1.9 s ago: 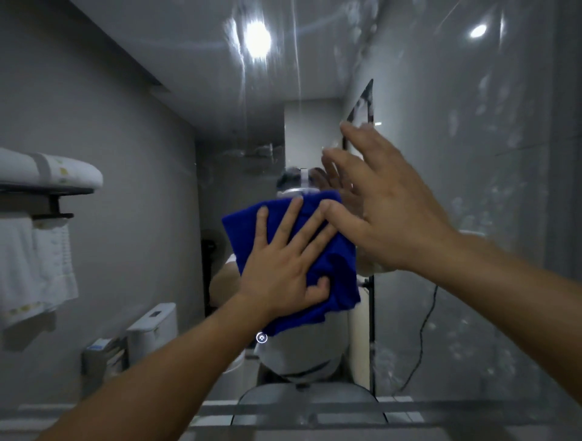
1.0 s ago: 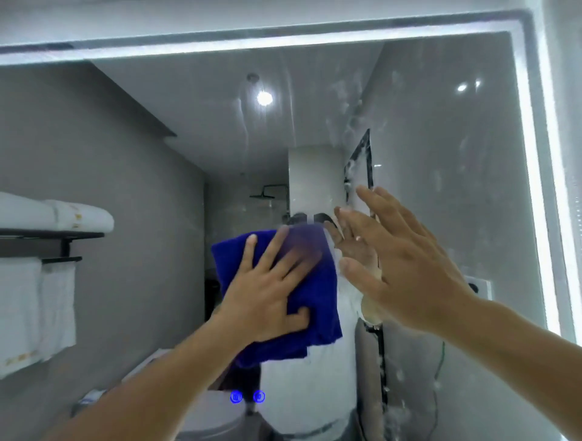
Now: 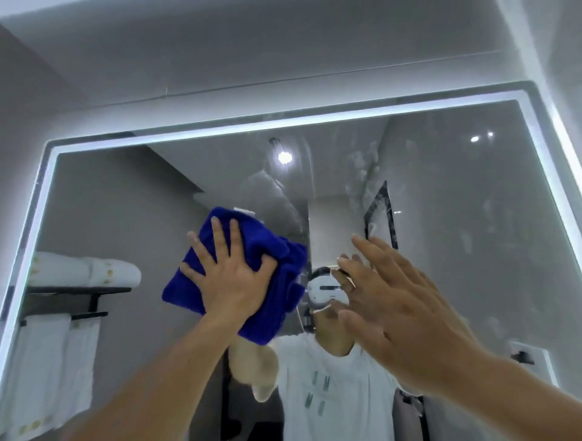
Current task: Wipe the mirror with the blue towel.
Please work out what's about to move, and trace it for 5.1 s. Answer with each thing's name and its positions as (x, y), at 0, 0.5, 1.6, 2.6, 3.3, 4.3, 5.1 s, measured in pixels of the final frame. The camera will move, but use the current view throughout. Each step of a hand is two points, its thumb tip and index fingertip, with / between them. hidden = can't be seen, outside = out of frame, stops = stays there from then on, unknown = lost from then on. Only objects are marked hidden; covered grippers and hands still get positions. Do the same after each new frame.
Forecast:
blue towel: (237, 275) (314, 214) (314, 171) (329, 170) (374, 300) (331, 167) (326, 307)
left hand: (268, 252)/(231, 220) (351, 214)/(332, 169) (353, 164)/(335, 125) (363, 163)/(345, 118) (415, 328)/(414, 253) (367, 162)/(352, 118) (362, 322)/(352, 283)
right hand: (346, 306)/(337, 247) (350, 273)/(349, 221) (437, 223)/(438, 173) (432, 222)/(438, 172) (435, 208)/(440, 162) (425, 213)/(426, 163) (368, 217)/(371, 161)

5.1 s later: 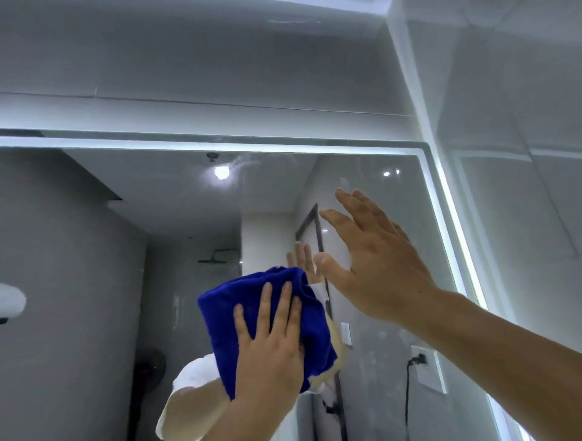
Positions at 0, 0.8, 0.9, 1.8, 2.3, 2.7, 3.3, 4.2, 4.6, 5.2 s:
blue towel: (267, 330) (273, 177) (282, 182) (299, 201) (342, 205) (357, 311) (356, 182) (385, 210) (390, 179) (403, 245)
left hand: (301, 343)/(292, 305) (322, 179)/(296, 139) (328, 192)/(309, 150) (344, 208)/(324, 164) (392, 217)/(372, 177) (401, 346)/(391, 288) (400, 194)/(387, 153) (429, 227)/(417, 186) (437, 194)/(420, 156) (449, 268)/(444, 218)
right hand: (314, 249)/(318, 199) (381, 240)/(376, 198) (383, 239)/(379, 199) (412, 229)/(409, 188) (415, 225)/(414, 185) (423, 221)/(423, 182) (447, 210)/(449, 181) (493, 212)/(492, 175) (489, 197)/(487, 157) (490, 202)/(487, 164)

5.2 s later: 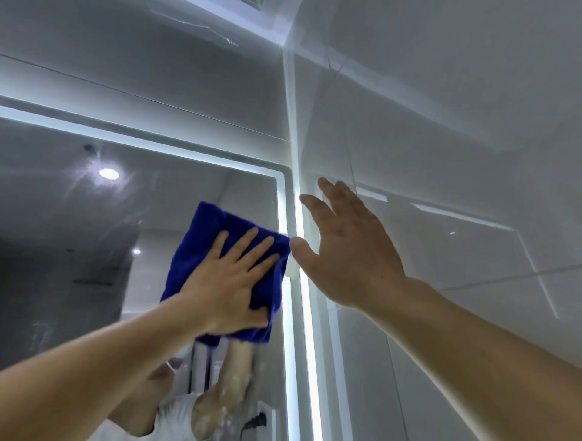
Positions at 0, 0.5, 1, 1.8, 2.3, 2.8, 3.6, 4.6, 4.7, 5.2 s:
blue towel: (226, 275) (260, 198) (216, 375) (239, 291) (236, 394) (75, 257) outside outside outside outside
left hand: (273, 308)/(279, 248) (302, 222)/(298, 182) (262, 431)/(271, 355) (287, 326)/(288, 269) outside/(291, 386) (147, 273)/(140, 213) (73, 262)/(67, 194) outside outside outside/(86, 355)
right hand: (293, 228)/(301, 186) (302, 227)/(307, 183) (303, 243)/(313, 198) (295, 248)/(303, 205) (292, 244)/(302, 199) (264, 261)/(274, 213) (136, 289)/(155, 219) (175, 312)/(190, 242) (185, 314)/(202, 243) (163, 316)/(184, 241)

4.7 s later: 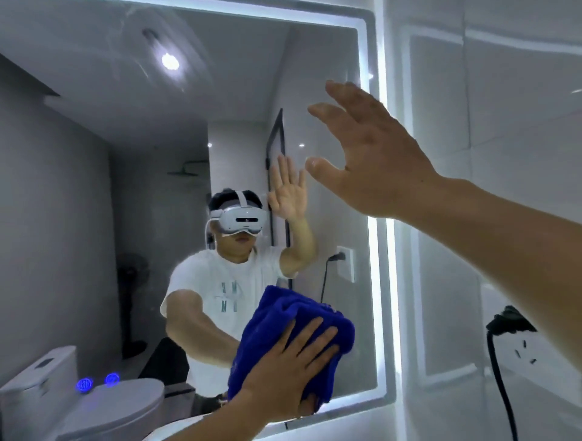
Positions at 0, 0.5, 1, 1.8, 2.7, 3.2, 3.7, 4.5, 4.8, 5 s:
blue towel: (291, 352) (189, 231) (181, 307) (104, 229) (257, 386) (305, 255) (321, 381) (349, 309) (345, 375) (341, 385)
left hand: (311, 391)/(327, 339) (230, 254)/(229, 198) (233, 323)/(214, 272) (168, 237)/(136, 188) (277, 429)/(294, 367) (339, 283)/(341, 236) outside/(361, 399) (374, 355)/(394, 309) (355, 423)/(390, 387) (340, 434)/(384, 407)
right hand: (307, 153)/(310, 97) (293, 154)/(295, 96) (237, 183)/(235, 129) (156, 234)/(157, 184) (276, 285)/(286, 245) (335, 302)/(349, 263) (360, 328)/(370, 286) (389, 404)/(408, 364) (406, 426)/(421, 382) outside/(427, 398)

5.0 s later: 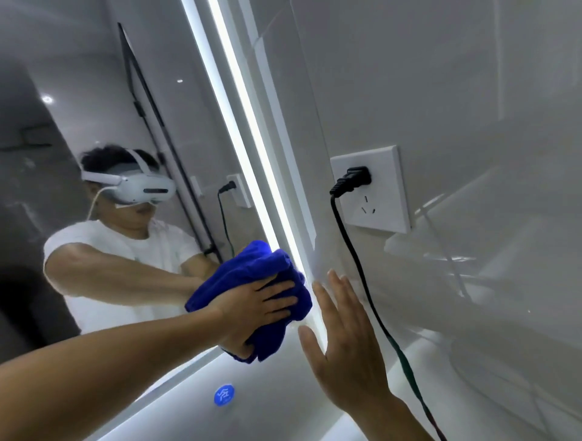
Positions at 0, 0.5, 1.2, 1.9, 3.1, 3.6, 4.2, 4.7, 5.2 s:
blue towel: (252, 302) (171, 182) (214, 329) (75, 103) outside outside (194, 84) (220, 243) (236, 297)
left hand: (259, 341)/(293, 303) (210, 228)/(220, 173) (216, 359)/(247, 303) (153, 129)/(122, 62) (189, 8)/outside outside (245, 115)/(230, 55) (252, 275)/(255, 224) (250, 337)/(268, 288)
right hand: (303, 324)/(313, 280) (285, 320)/(299, 274) (266, 315)/(282, 278) (207, 280)/(221, 243) unknown

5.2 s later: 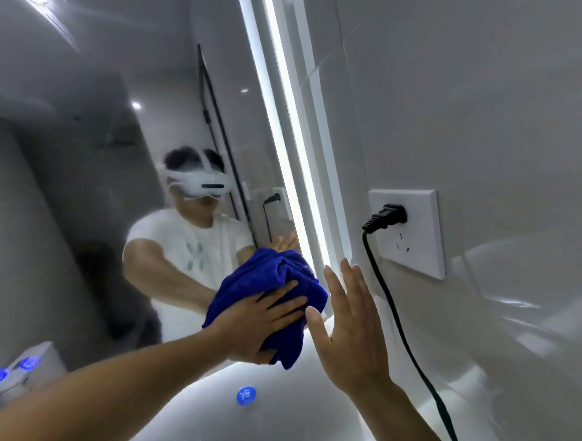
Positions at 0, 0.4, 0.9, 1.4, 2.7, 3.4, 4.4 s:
blue towel: (267, 306) (241, 273) (202, 350) (222, 194) (258, 181) (278, 316) (239, 305)
left hand: (275, 347)/(298, 303) (270, 313)/(270, 260) (213, 388)/(228, 339) (255, 226)/(254, 178) (289, 217)/(292, 172) (283, 352)/(303, 314) (263, 336)/(260, 290)
right hand: (310, 305)/(326, 263) (270, 305)/(287, 264) (239, 331)/(256, 288) (238, 221)/(256, 179) (269, 215)/(288, 180) (310, 316)/(325, 280) (266, 312)/(280, 272)

